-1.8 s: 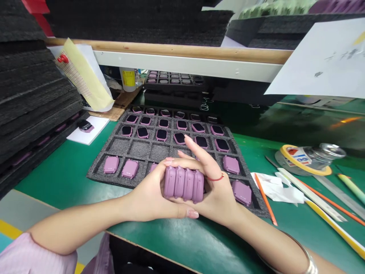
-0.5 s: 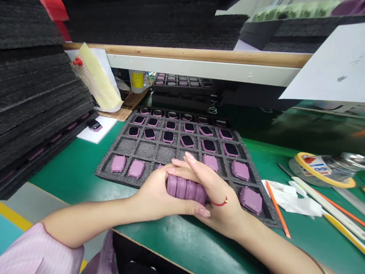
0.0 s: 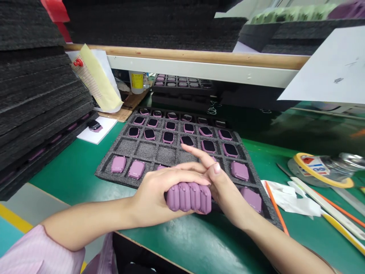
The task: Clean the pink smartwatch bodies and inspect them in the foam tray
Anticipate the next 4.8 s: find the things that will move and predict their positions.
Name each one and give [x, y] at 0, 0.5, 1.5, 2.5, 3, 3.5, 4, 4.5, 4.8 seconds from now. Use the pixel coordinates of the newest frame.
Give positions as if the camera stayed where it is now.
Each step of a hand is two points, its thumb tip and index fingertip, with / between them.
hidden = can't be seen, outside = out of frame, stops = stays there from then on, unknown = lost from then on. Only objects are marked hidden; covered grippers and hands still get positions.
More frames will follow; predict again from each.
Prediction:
stack of pink smartwatch bodies: [189, 197] [189, 200] [193, 190] [196, 189] [192, 191] [185, 187] [189, 187] [188, 186] [185, 182]
left hand: [202, 211]/[211, 187] [201, 209]/[211, 190] [204, 220]/[205, 163] [196, 191]/[198, 175] [201, 197]/[197, 174] [209, 203]/[193, 177] [214, 218]/[192, 172] [210, 214]/[191, 171] [205, 205]/[188, 166]
right hand: [210, 164]/[182, 147] [209, 165]/[173, 155] [171, 202]/[190, 140] [177, 195]/[201, 142] [176, 196]/[197, 148] [174, 192]/[189, 149] [171, 198]/[190, 145] [171, 196]/[187, 144] [173, 216]/[190, 147]

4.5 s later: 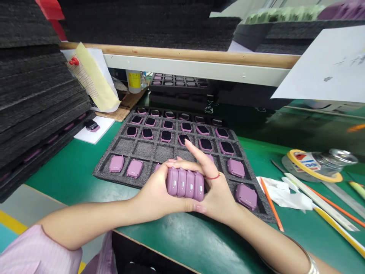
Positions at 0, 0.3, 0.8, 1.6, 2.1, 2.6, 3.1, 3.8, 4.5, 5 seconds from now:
small white wiping pad: [300, 202] [300, 202] [300, 202] [193, 191] [191, 183] [203, 180] [192, 194] [202, 176] [261, 191] [302, 202]
orange stick tool: [271, 204] [271, 204] [271, 204] [271, 204] [271, 204] [271, 204] [271, 204] [272, 204] [272, 204] [245, 191]
left hand: [207, 210]/[188, 169] [202, 202]/[186, 164] [202, 201]/[192, 164] [203, 205]/[190, 174] stops
right hand: [170, 194]/[184, 142] [171, 213]/[187, 145] [298, 178]/[306, 189] [200, 188]/[192, 190] [200, 186]/[191, 194] [203, 186]/[197, 182] [201, 185]/[195, 197] [209, 179]/[202, 180] [279, 203]/[289, 215] [211, 191]/[209, 195]

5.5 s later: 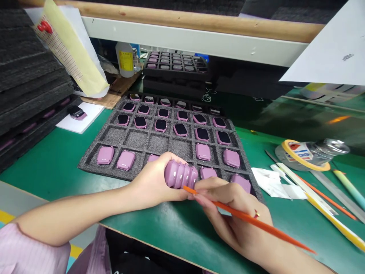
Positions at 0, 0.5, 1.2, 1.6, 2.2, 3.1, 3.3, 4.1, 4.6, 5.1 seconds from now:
stack of pink smartwatch bodies: [181, 176] [181, 175] [182, 176] [182, 176] [180, 175] [180, 177] [175, 177] [180, 178] [183, 181] [188, 187]
orange stick tool: [248, 218] [250, 220] [251, 223] [252, 223] [306, 176] [290, 211] stops
white cleaning cloth: [270, 182] [270, 182] [270, 182] [270, 182] [270, 182] [258, 150] [190, 167] [199, 167] [292, 172] [304, 186]
left hand: [195, 197]/[184, 167] [196, 198]/[184, 167] [193, 196]/[184, 167] [195, 197]/[184, 167] [196, 197]/[182, 168] [198, 202]/[183, 169] [196, 204]/[181, 170] [197, 200]/[182, 169] [204, 210]/[189, 164] [215, 204]/[205, 174]
right hand: [200, 194]/[205, 205] [199, 195]/[204, 204] [198, 195]/[205, 205] [198, 197]/[205, 208] [280, 171]/[296, 196] [250, 157]/[255, 159] [192, 187]/[185, 191] [195, 169]/[193, 173] [248, 164]/[244, 151] [171, 193]/[186, 143]

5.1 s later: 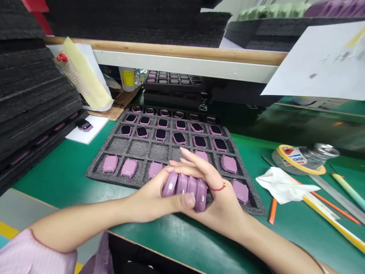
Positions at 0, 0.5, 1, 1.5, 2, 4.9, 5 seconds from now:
left hand: [207, 203]/[201, 178] [202, 201]/[197, 180] [199, 190]/[196, 179] [208, 222]/[202, 180] [205, 222]/[192, 177] [90, 105]/[89, 103] [96, 110]/[96, 108]
right hand: [172, 197]/[181, 151] [172, 202]/[186, 151] [171, 201]/[183, 148] [172, 212]/[181, 153] [170, 205]/[179, 154] unknown

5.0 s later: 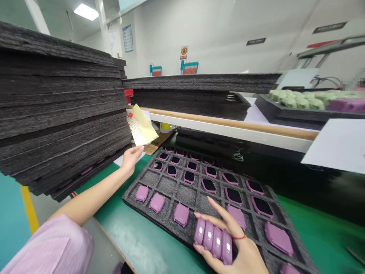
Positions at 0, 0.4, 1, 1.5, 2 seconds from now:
left hand: [144, 144]/[143, 143] [199, 198]/[196, 192] [212, 220]/[213, 223] [214, 223]/[215, 225] [213, 207]/[209, 202]
right hand: [202, 237]/[209, 197] [201, 237]/[215, 196] [202, 235]/[220, 194] [202, 237]/[219, 195] [203, 238]/[221, 197]

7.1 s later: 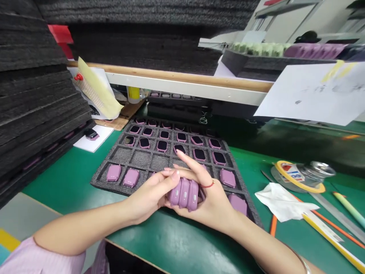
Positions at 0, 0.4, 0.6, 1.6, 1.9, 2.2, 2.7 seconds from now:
left hand: [186, 171]/[189, 187] [191, 191]/[190, 192] [192, 191]/[190, 185] [193, 206]/[196, 182] [191, 203]/[196, 181] [193, 204]/[201, 188] [198, 216]/[189, 166]
right hand: [171, 201]/[178, 152] [170, 202]/[179, 149] [171, 200]/[179, 149] [205, 161]/[187, 148] [192, 179]/[168, 161] [164, 207]/[175, 150] [170, 204]/[188, 147]

